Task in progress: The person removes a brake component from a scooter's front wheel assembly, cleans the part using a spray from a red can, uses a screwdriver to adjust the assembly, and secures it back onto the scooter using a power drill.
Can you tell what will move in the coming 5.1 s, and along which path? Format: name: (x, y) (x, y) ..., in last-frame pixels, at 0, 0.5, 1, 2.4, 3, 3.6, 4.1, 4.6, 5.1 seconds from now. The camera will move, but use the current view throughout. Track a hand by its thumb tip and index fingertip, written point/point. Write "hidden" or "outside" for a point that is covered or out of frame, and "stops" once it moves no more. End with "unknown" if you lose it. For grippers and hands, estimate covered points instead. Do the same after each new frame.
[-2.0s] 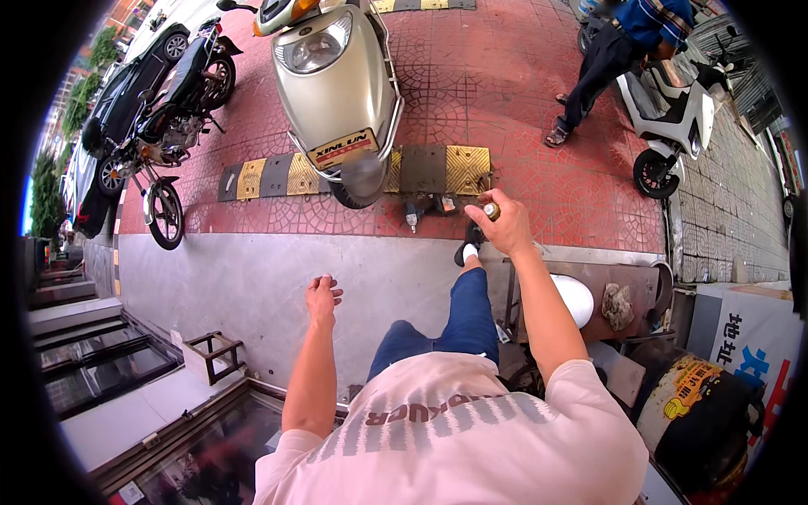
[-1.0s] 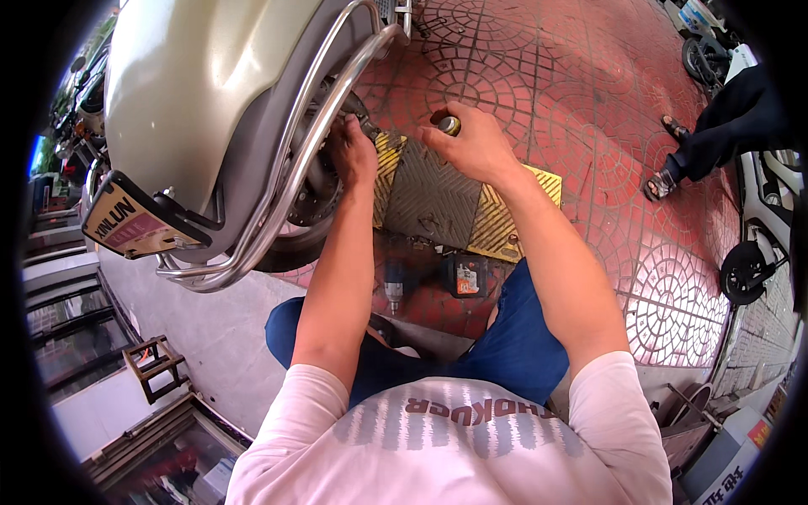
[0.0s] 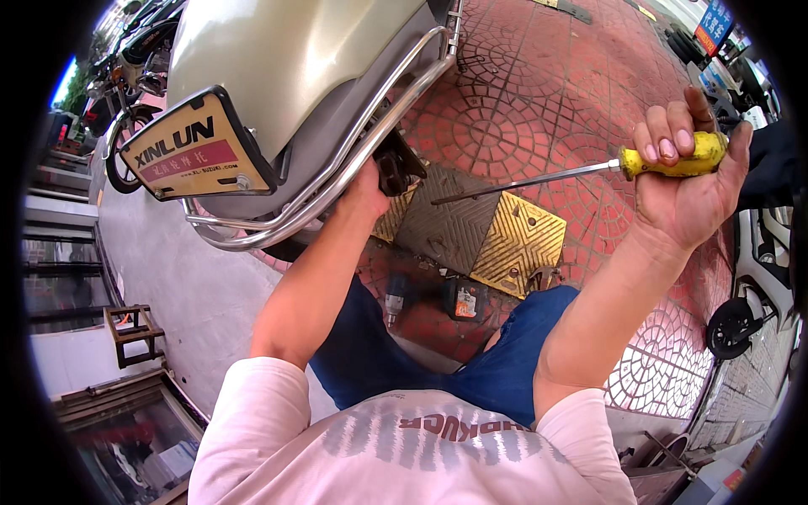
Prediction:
long yellow-handled screwdriver: (603, 165) (585, 161) (585, 156) (549, 152) (541, 166) (537, 153) (530, 163) (537, 153) (514, 154)
right hand: (747, 135)/(687, 87) (755, 183)/(716, 154) (751, 177)/(709, 145) (709, 111)/(692, 117) (741, 140)/(693, 182) (685, 101)/(678, 127) (721, 149)/(673, 155) (737, 133)/(679, 121) (708, 164)/(669, 150)

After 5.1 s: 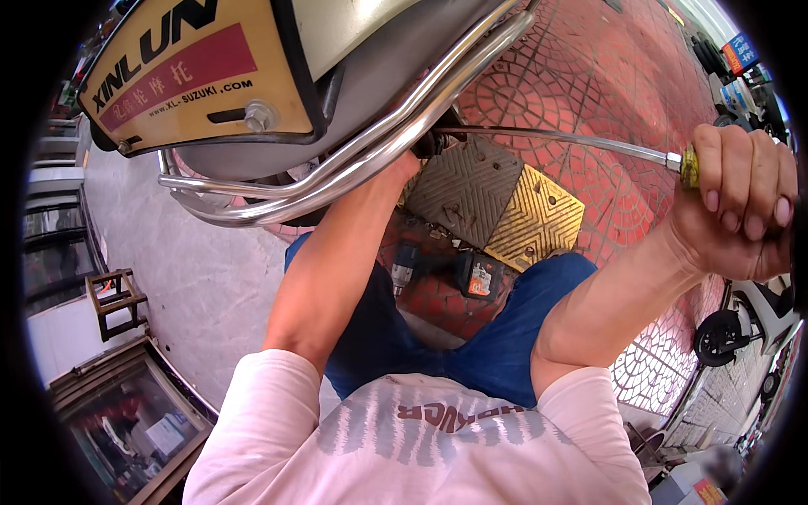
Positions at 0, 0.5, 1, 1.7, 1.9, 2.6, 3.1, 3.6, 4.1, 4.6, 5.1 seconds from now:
long yellow-handled screwdriver: (625, 148) (621, 137) (628, 145) (598, 134) (604, 134) (651, 158) (649, 151) (648, 149) (644, 145) (605, 127) (600, 126)
left hand: (408, 76)/(420, 82) (410, 74)/(418, 80) (425, 75)/(433, 84) (429, 72)/(407, 74) (433, 68)/(420, 73) (425, 68)/(438, 83) (426, 67)/(435, 77) (434, 68)/(440, 83) (436, 67)/(443, 83) (442, 72)/(402, 68) (434, 66)/(398, 58)

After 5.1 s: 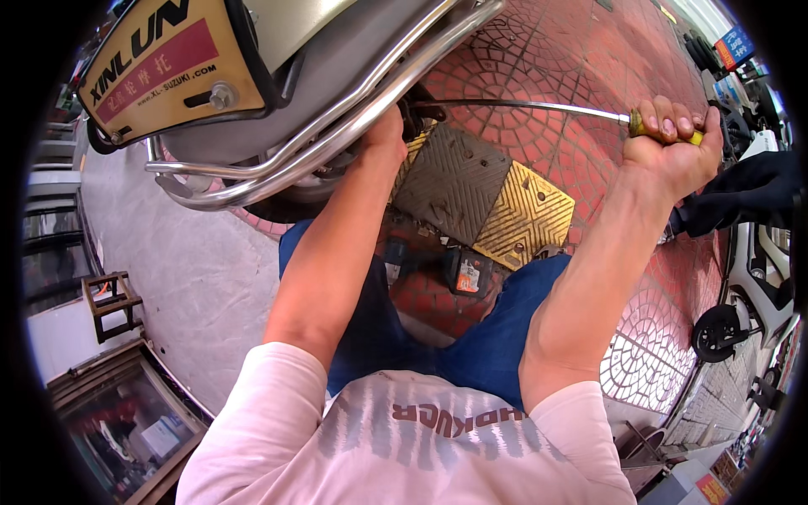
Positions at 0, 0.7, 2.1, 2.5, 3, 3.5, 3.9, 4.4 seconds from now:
long yellow-handled screwdriver: (578, 110) (621, 143) (614, 151) (628, 152) (634, 157) (628, 163) (623, 165) (606, 154)
brake caliper: (413, 115) (412, 106) (425, 97) (429, 100) (435, 93) (438, 91) (432, 90) (425, 92)
left hand: (410, 59)/(377, 54) (398, 58)/(414, 75) (390, 60)/(405, 62) (403, 58)/(428, 66) (391, 52)/(435, 56) (393, 49)/(438, 55) (388, 50)/(429, 54) (376, 58)/(416, 56)

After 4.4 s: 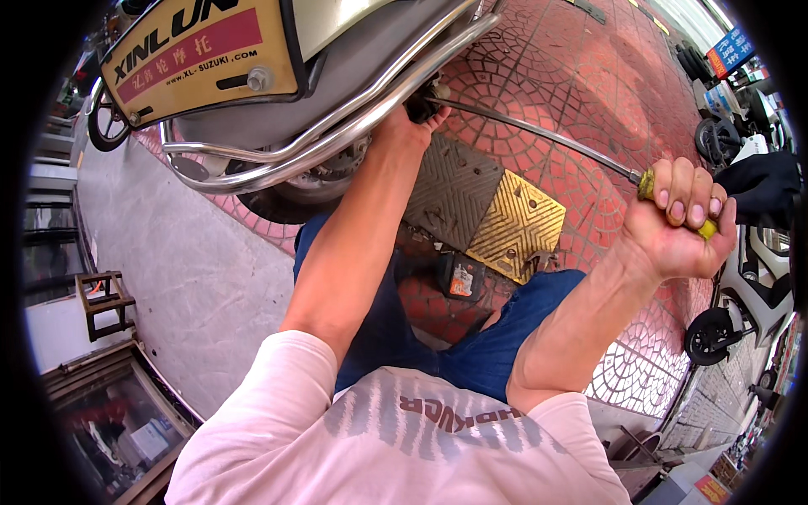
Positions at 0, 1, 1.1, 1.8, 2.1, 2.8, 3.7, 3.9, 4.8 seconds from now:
long yellow-handled screwdriver: (593, 154) hidden hidden hidden hidden hidden hidden hidden (515, 297)
cordless power drill: (436, 268) (436, 268) (436, 268) (436, 268) (436, 268) (436, 268) (436, 268) (436, 268) (456, 207)
brake caliper: (425, 100) (431, 126) (431, 127) (453, 122) (447, 128) (412, 94) (394, 109) stops
left hand: (381, 66)/(418, 66) (386, 84)/(409, 94) (386, 84)/(409, 95) (408, 86)/(435, 98) (409, 88)/(433, 102) (232, 151)/(222, 136) (252, 158)/(245, 139) (324, 169)/(316, 151) (361, 192)/(361, 189)
right hand: (736, 206)/(717, 217) (556, 249)/(564, 261) (552, 250)/(559, 261) (446, 100)/(439, 100) (441, 107)/(437, 95) (400, 109)/(418, 86) (401, 105)/(396, 98) (427, 125)/(429, 118) (463, 217)/(455, 201)

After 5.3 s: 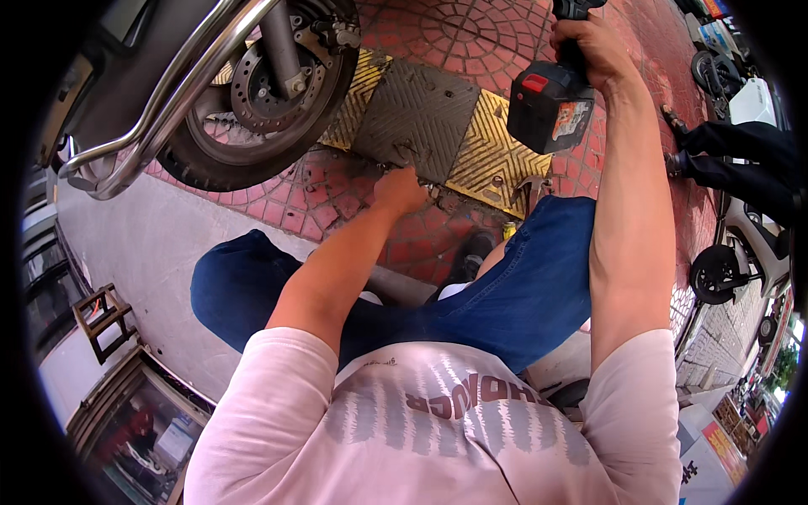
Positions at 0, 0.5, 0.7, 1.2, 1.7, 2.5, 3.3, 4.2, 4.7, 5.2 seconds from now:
cordless power drill: (568, 63) (583, 61) (587, 59) (600, 28) (607, 20) (451, 37) (422, 49) (388, 23) (400, 28) (398, 35)
brake caliper: (336, 34) (336, 34) (336, 34) (336, 34) (336, 34) hidden hidden hidden (323, 48) (320, 50)
metal bolt: hidden hidden hidden (447, 167) (411, 59) (355, 21) (338, 27) hidden hidden hidden
metal bolt: hidden hidden hidden hidden (418, 93) (343, 64) (339, 56) (376, 105) hidden hidden
left hand: (420, 187)/(410, 179) (414, 199)/(408, 184) (418, 193)/(411, 180) (443, 166)/(442, 168) (405, 67)/(420, 63) (333, 20)/(351, 27) (327, 28)/(333, 30) (365, 78)/(375, 77) (324, 61)/(340, 62) (311, 61)/(328, 56)
right hand: (557, 36)/(561, 29) (545, 11)/(552, 10) (545, 10)/(549, 6) (554, 8)/(555, 7) (563, 6)/(565, 1) (449, 81)/(449, 62) (399, 66)/(405, 58) (395, 55)/(396, 50) (385, 57)/(388, 50) (375, 58)/(383, 43)

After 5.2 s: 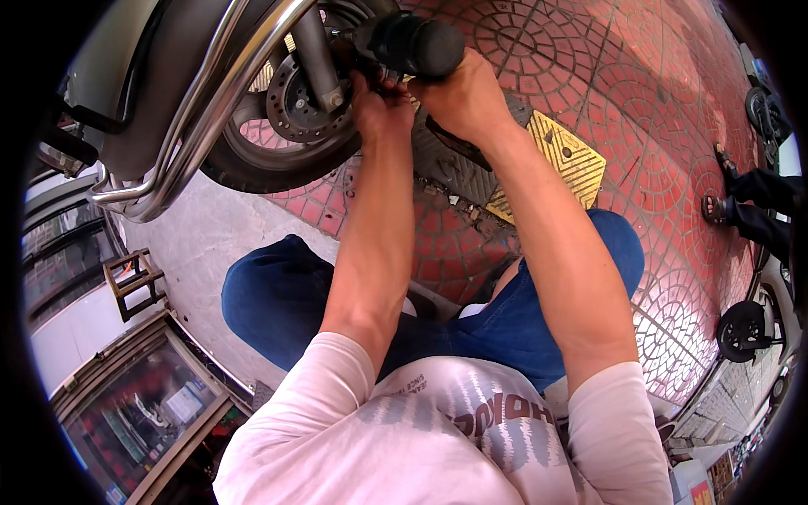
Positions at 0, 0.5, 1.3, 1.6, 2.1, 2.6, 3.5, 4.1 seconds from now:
cordless power drill: (419, 69) (422, 65) (414, 80) (415, 71) (404, 80) (410, 80) (408, 75) (394, 74)
right hand: (408, 80)/(417, 62) (406, 81)/(411, 67) (403, 90)/(407, 78) (389, 85)/(393, 69) (394, 94)/(392, 82) (392, 89)/(396, 81) stops

